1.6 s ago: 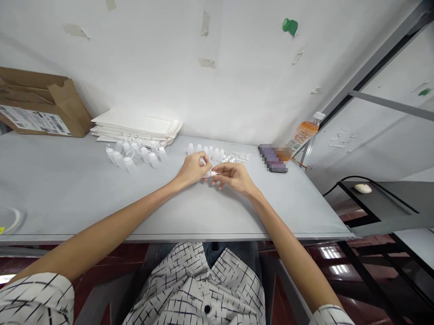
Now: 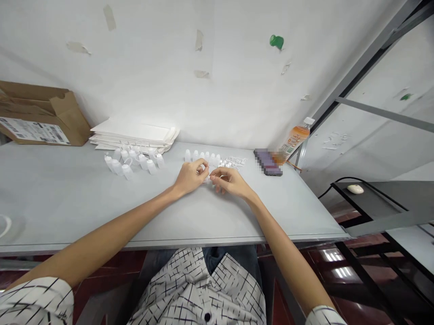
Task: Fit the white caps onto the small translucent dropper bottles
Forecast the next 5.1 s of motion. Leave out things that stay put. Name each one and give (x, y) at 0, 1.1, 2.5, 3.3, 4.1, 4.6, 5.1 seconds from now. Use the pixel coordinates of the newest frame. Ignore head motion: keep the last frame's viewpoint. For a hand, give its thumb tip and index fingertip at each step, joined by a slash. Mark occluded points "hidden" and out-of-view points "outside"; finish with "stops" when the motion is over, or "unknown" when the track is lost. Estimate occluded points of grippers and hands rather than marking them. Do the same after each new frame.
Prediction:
right hand: (209, 178)/(210, 180) (208, 177)/(210, 185) (209, 184)/(208, 182) (211, 186)/(210, 184) (209, 172)/(212, 182) (210, 176)/(216, 184) (213, 169)/(217, 182)

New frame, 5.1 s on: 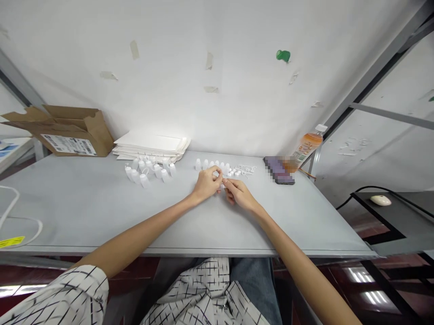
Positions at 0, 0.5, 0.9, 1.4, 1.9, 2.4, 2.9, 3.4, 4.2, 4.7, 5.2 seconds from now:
translucent dropper bottle with white cap: (220, 186) (220, 188) (223, 192) (222, 193) (222, 185) (222, 182) (218, 179) (208, 182) (210, 187) stops
left hand: (222, 175)/(223, 177) (223, 177)/(222, 179) (230, 181)/(226, 182) (228, 183)/(225, 185) (229, 178)/(225, 189) (230, 182)/(225, 184) (225, 178)/(223, 180) (216, 183)/(215, 183) (214, 189)/(215, 188) stops
right hand: (222, 178)/(227, 192) (221, 183)/(227, 193) (229, 173)/(229, 183) (226, 179)/(228, 180) (232, 173)/(233, 179) (239, 168)/(237, 179) (234, 175)/(236, 174) (222, 186)/(223, 187) (219, 187)/(219, 189) stops

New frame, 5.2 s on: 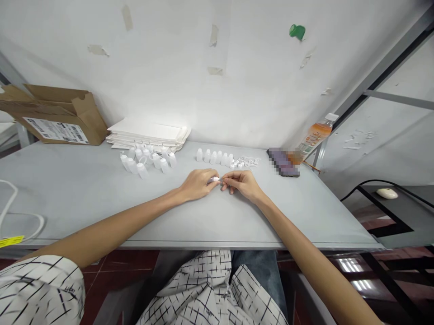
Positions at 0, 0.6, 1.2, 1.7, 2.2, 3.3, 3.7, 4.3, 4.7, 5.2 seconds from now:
translucent dropper bottle with white cap: (213, 180) (214, 180) (215, 181) (214, 180) (214, 181) (117, 175) (127, 172) stops
left hand: (218, 181)/(217, 181) (218, 182)/(218, 181) (219, 183)/(219, 183) (219, 181)/(218, 182) (221, 183)/(220, 183) (125, 175)/(122, 169) (136, 175)/(130, 169) (129, 161)/(115, 148) (190, 172)/(189, 171) (214, 176)/(215, 177)
right hand: (223, 180)/(222, 182) (223, 179)/(221, 182) (222, 181)/(222, 184) (223, 179)/(224, 182) (222, 181)/(224, 184) (231, 175)/(238, 183) (234, 173)/(239, 180) (238, 170)/(241, 178) (239, 164)/(239, 163) (231, 156)/(230, 156)

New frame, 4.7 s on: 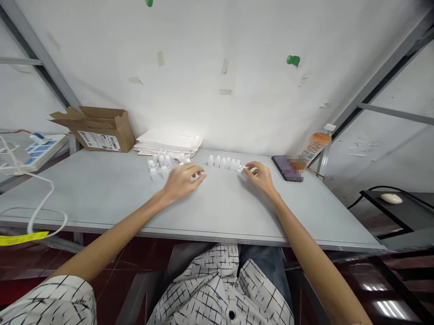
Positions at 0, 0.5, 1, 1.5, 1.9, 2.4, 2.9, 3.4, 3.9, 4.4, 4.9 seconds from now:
translucent dropper bottle: (238, 165) (238, 165) (226, 175) (220, 177) (222, 179) (223, 180) (223, 181) (223, 181) (224, 181) (222, 177) (220, 175)
small white cap: hidden hidden hidden hidden (254, 169) (258, 166) (260, 168) (258, 168) (262, 166) (241, 167) (226, 174)
left hand: (205, 174)/(203, 174) (224, 179)/(224, 180) (227, 180)/(225, 177) (223, 180)/(223, 178) (223, 182)/(224, 180) (223, 183)/(224, 180) (224, 184)/(224, 181) (224, 184)/(225, 179) (224, 184)/(226, 180) (224, 179)/(226, 177) (223, 177)/(225, 178)
right hand: (245, 169)/(245, 168) (239, 162)/(238, 162) (229, 171)/(229, 173) (257, 169)/(255, 168) (256, 169)/(253, 168) (261, 166)/(258, 167) (264, 167)/(260, 170) (260, 167)/(259, 171) (264, 163)/(262, 168) (242, 169)/(242, 170) (229, 175)/(225, 176)

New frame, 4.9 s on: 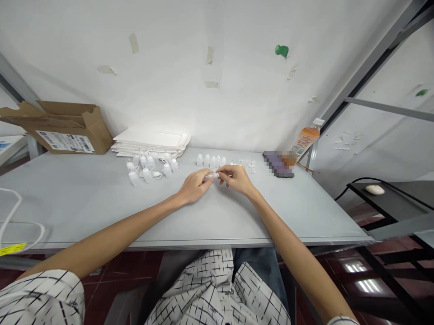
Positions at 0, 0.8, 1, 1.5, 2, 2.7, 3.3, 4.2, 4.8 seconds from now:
left hand: (213, 177)/(215, 178) (214, 179)/(214, 183) (215, 179)/(215, 183) (214, 181)/(217, 182) (210, 169)/(215, 176) (216, 176)/(218, 175) (218, 175)/(219, 170) (217, 171)/(217, 174) (215, 176)/(217, 170)
right hand: (220, 175)/(215, 177) (215, 179)/(212, 178) (216, 179)/(213, 179) (213, 181)/(213, 180) (214, 177)/(216, 174) (219, 176)/(213, 172) stops

